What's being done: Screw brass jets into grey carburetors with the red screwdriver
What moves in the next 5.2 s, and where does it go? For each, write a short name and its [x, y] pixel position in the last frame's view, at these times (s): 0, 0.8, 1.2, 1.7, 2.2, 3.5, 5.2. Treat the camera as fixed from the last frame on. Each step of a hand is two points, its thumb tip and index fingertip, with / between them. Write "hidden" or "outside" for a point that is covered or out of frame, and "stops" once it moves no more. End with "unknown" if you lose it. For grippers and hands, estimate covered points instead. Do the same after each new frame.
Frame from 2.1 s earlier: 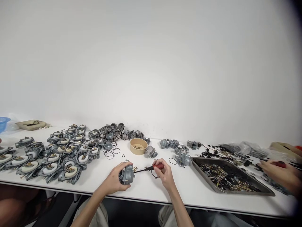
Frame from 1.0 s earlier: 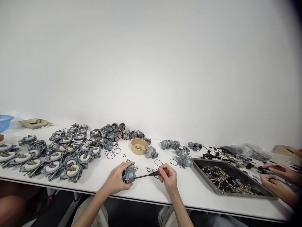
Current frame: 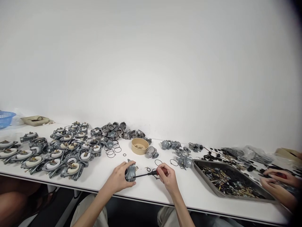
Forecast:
red-handled screwdriver: [151, 173] [150, 174] [150, 173] [150, 174] [150, 173] [149, 174] [148, 160]
assembled grey carburetor: [130, 173] [130, 174] [129, 174] [129, 174] [129, 173] [130, 173] [155, 166]
left hand: [132, 182]/[134, 162] [131, 182]/[134, 163] [130, 181]/[133, 163] [130, 182]/[133, 163] [129, 182]/[133, 163] [130, 182]/[133, 163] [128, 172]/[133, 157]
right hand: [158, 168]/[158, 171] [158, 169]/[155, 169] [157, 169]/[156, 170] [158, 170]/[157, 172] [157, 170]/[157, 171] [156, 170]/[156, 173] [149, 168]/[153, 158]

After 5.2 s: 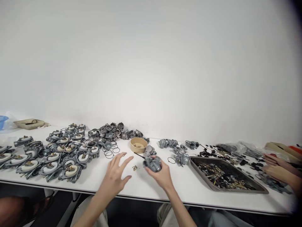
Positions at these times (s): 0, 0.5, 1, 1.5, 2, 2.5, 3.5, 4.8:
assembled grey carburetor: [153, 165] [165, 145] stops
grey carburetor body with white float: [70, 173] [70, 173] [86, 169] [116, 170] [120, 168] [121, 171] [121, 172] [122, 174]
grey carburetor bowl cover: [108, 145] [108, 145] [108, 145] [108, 145] [106, 142] [131, 155] [123, 164] [124, 167]
left hand: [127, 172]/[131, 157] [77, 173]/[76, 162] [85, 174]/[90, 165] [118, 176]/[122, 165] [127, 181]/[126, 162] [126, 177]/[125, 167] [125, 172]/[123, 156] [123, 176]/[124, 157]
right hand: [147, 166]/[151, 157] [164, 151]/[168, 142] [164, 152]/[167, 141] [118, 147]/[117, 140] [107, 150]/[108, 142] [136, 158]/[128, 155] [139, 166]/[135, 165] [133, 165]/[129, 166]

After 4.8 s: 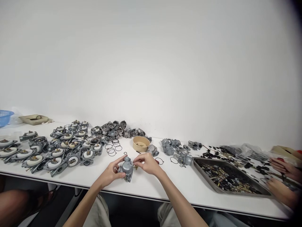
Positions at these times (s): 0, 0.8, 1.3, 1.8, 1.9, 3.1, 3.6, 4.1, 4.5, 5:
small brass screw: hidden hidden hidden hidden hidden [136, 161] [127, 171] stops
left hand: [126, 174]/[126, 155] [127, 179]/[126, 157] [128, 180]/[128, 165] [127, 178]/[127, 165] [127, 179]/[127, 166] [127, 174]/[125, 163] [126, 173]/[125, 164] [126, 174]/[128, 164] stops
right hand: [136, 164]/[132, 165] [136, 167]/[132, 167] [134, 166]/[131, 166] [134, 167]/[130, 167] [135, 166]/[131, 166] [137, 162]/[134, 162] [129, 172]/[126, 173] [129, 175]/[123, 173] stops

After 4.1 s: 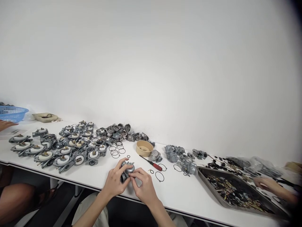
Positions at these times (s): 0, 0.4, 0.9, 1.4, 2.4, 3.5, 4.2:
red-handled screwdriver: [152, 163] [152, 163] [152, 163] [152, 163] [160, 159] [162, 185] [160, 187]
grey carburetor body with white float: [126, 174] [126, 174] [126, 172] [126, 173] [127, 175] [131, 179] [131, 179]
grey carburetor bowl cover: [129, 168] [130, 169] [130, 168] [130, 168] [133, 173] [136, 179] [136, 179]
left hand: [129, 176]/[132, 167] [131, 178]/[132, 168] [131, 175]/[133, 167] [131, 176]/[132, 166] [130, 179]/[134, 166] [126, 181]/[139, 173] [126, 182]/[139, 174]
right hand: [133, 177]/[128, 175] [135, 179]/[128, 176] [135, 179]/[128, 173] [137, 179]/[128, 173] [166, 164]/[166, 162] [173, 190]/[171, 188] [172, 191]/[170, 190]

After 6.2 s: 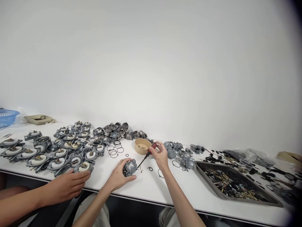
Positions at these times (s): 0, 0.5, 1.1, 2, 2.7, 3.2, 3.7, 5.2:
red-handled screwdriver: [147, 156] [149, 167] [148, 174] [148, 172] [148, 173] [148, 174] [151, 167] [150, 167]
grey carburetor bowl cover: [132, 166] [132, 168] [132, 170] [131, 169] [131, 170] [131, 170] [132, 172] [132, 173]
left hand: [133, 173]/[133, 160] [129, 173]/[131, 160] [128, 177]/[129, 165] [130, 173]/[129, 164] [129, 173]/[129, 165] [130, 174]/[129, 165] [131, 178]/[131, 167] [129, 180]/[132, 168]
right hand: [150, 147]/[154, 142] [154, 162]/[154, 162] [155, 168]/[154, 171] [153, 168]/[154, 169] [154, 168]/[154, 171] [154, 166]/[156, 175] [159, 165]/[157, 166] [157, 164]/[156, 163]

